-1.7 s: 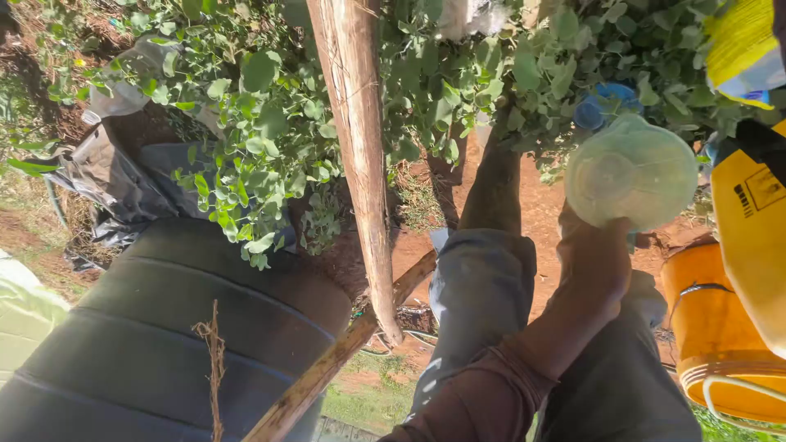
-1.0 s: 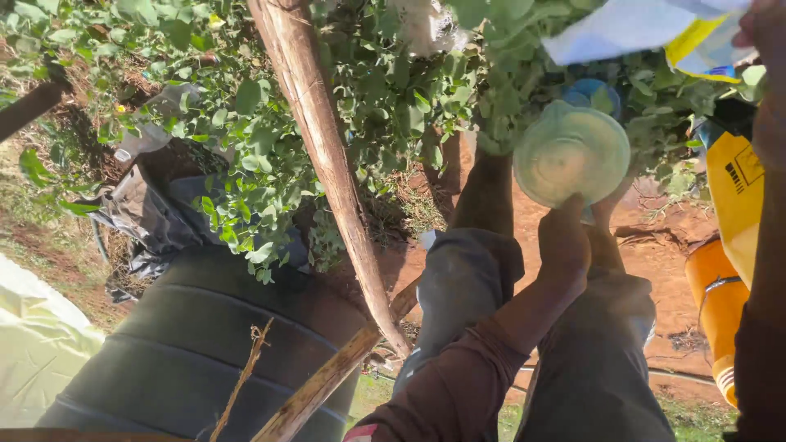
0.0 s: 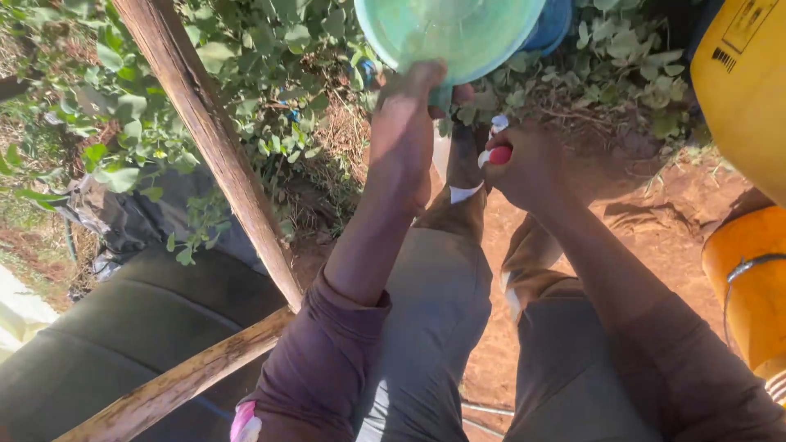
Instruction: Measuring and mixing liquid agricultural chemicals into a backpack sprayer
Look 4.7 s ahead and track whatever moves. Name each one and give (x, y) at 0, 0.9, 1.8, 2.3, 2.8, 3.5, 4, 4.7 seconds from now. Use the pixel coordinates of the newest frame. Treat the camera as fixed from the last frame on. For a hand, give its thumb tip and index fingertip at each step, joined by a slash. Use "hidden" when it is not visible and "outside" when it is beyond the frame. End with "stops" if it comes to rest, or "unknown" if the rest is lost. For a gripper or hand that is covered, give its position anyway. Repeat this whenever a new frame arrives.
green translucent plastic jug: (448, 25) (380, 161) (403, 38) (414, 55) (405, 16) (415, 21) (394, 41) (396, 41)
white chemical bottle: (489, 157) hidden (497, 37) (480, 21) (432, 105) (449, 102) (438, 111) (439, 112)
red bottle cap: (500, 155) hidden outside outside (432, 94) (444, 101) (452, 106) (453, 102)
left hand: (438, 70)/(462, 86) (332, 208)/(411, 196) (394, 89)/(405, 82) (412, 104)/(420, 87) (435, 112)/(440, 56) (477, 126)/(455, 73) (460, 131)/(439, 80) (464, 130)/(439, 87)
right hand: (492, 163)/(489, 151) outside (496, 2)/outside outside (428, 122)/(414, 91) (423, 101)/(482, 99) (464, 110)/(439, 98) (454, 120)/(445, 88)

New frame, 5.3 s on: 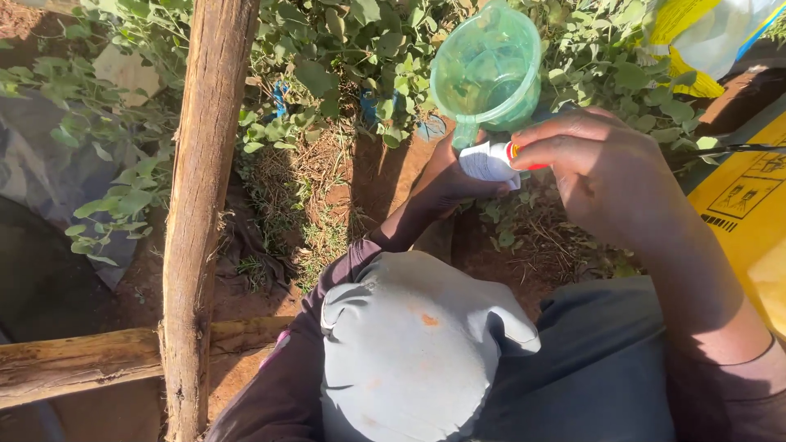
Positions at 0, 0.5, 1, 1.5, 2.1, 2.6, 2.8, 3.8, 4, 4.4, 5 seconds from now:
green translucent plastic jug: (486, 71) (481, 66) (467, 68) (465, 68) (464, 71) (461, 73) (459, 72) (447, 61) (430, 44) (421, 12) outside
white chemical bottle: (489, 163) (487, 154) (475, 153) (474, 151) (473, 151) (473, 150) (470, 153) (453, 146) (441, 132) (432, 113) (455, 5)
red bottle cap: (528, 157) (564, 123) (596, 130) (571, 177) hidden hidden hidden hidden hidden hidden hidden
small clear measuring cup: hidden (538, 137) (538, 137) (538, 137) (538, 137) (538, 137) (538, 137) (548, 111) (576, 83) (610, 50) outside
left hand: (510, 189)/(499, 137) (498, 183)/(479, 123) (491, 181)/(473, 125) (485, 182)/(465, 134) (499, 188)/(471, 135) (493, 189)/(474, 136) (492, 193)/(471, 139) (471, 169)/(446, 128) (461, 158)/(440, 103) (460, 141)/(431, 71) (488, 69)/outside
right hand: (564, 163)/(515, 162) (568, 146)/(574, 112) (582, 144)/(612, 120) (566, 195)/(572, 189) (507, 219)/(519, 239) (501, 228)/(505, 239) (496, 238)/(501, 243) (531, 136)/(548, 118) (564, 124)/(565, 64) (586, 106)/(611, 18) (761, 42)/outside

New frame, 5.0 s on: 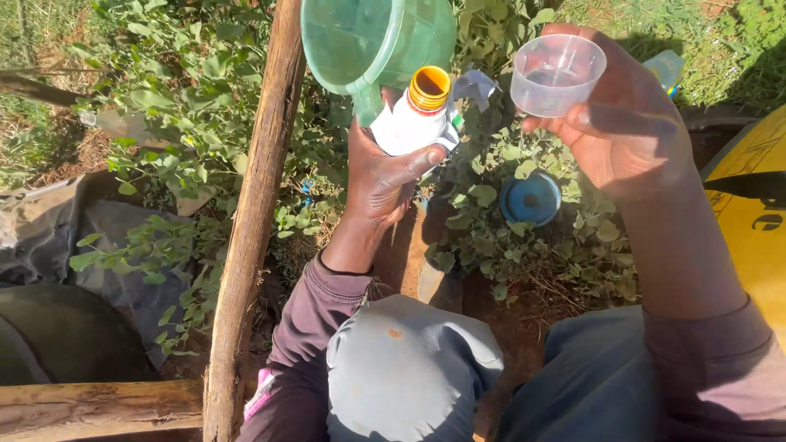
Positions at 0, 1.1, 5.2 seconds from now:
white chemical bottle: (414, 117) (458, 105) hidden
small clear measuring cup: (556, 75) (568, 94) hidden
left hand: (438, 151)/(395, 90) (487, 140)/(432, 73) unknown
right hand: (582, 118)/(551, 39) (580, 143)/(561, 51) unknown

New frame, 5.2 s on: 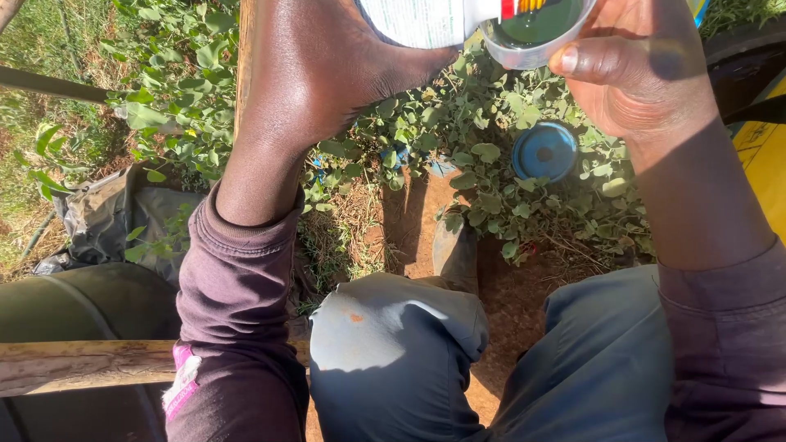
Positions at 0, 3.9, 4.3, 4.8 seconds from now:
white chemical bottle: hidden (426, 20) (411, 25) (445, 9)
small clear measuring cup: hidden outside (687, 97) outside

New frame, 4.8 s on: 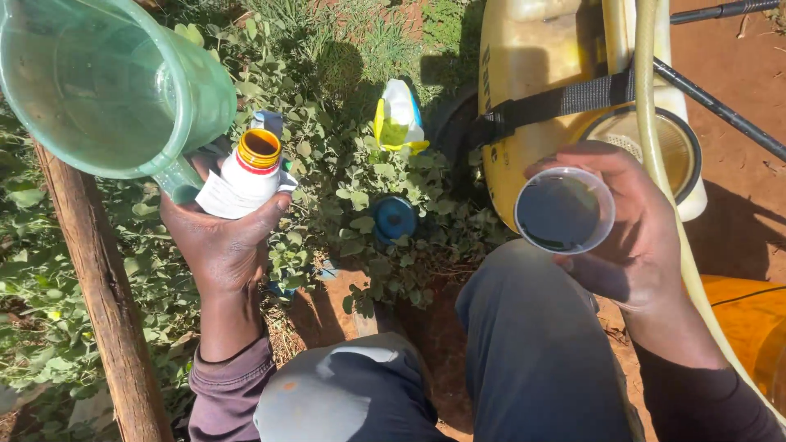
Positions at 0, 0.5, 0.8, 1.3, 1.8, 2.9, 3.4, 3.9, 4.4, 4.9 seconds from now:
green translucent plastic jug: (117, 92) (23, 32) (154, 47) (287, 68) (295, 62) (287, 33) (276, 32) (313, 31) (308, 28) (306, 30)
white chemical bottle: (246, 178) (223, 187) (302, 191) (384, 191) (390, 192) (393, 164) (392, 162) (407, 161) (399, 156) (399, 155)
small clear measuring cup: (564, 210) (652, 173) (773, 61) outside outside (518, 104) (537, 74) (514, 55) (493, 45) (483, 45)
left hand: (286, 190)/(203, 153) (278, 209)/(172, 131) (345, 223)/(248, 145) (419, 224)/(354, 159) (428, 230)/(369, 150) (438, 204)/(381, 111) (435, 199)/(366, 106) (448, 204)/(390, 96) (438, 197)/(377, 98) (439, 199)/(376, 94)
right hand: (552, 258)/(562, 162) (644, 233)/(668, 105) (756, 147)/outside unknown

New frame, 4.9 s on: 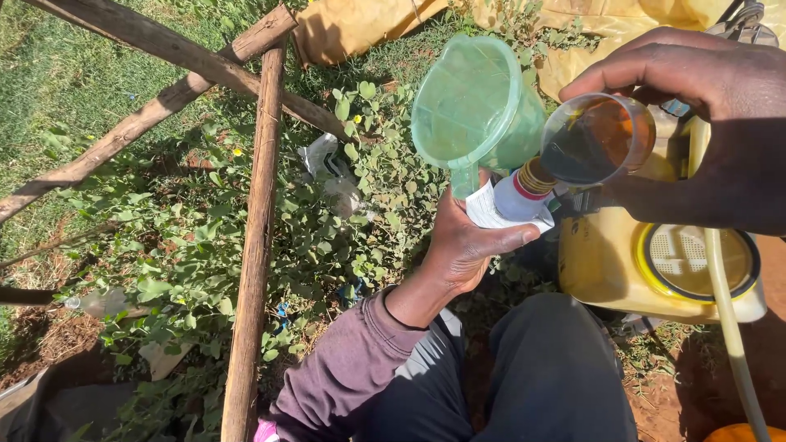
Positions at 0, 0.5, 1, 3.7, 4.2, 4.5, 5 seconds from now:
green translucent plastic jug: (478, 108) (477, 107) (476, 109) (470, 116) (485, 115) (489, 118) (493, 124)
white chemical bottle: (511, 198) (510, 198) (508, 199) (481, 200) (482, 198) (483, 197) (478, 205)
small clear measuring cup: (597, 139) (593, 137) (593, 137) hidden outside (764, 234) (784, 268)
left hand: (535, 231)/(504, 156) (534, 230)/(504, 160) (530, 233)/(498, 164) (505, 238)/(479, 175) (506, 229)/(481, 164) (509, 230)/(483, 165) (500, 235)/(485, 185)

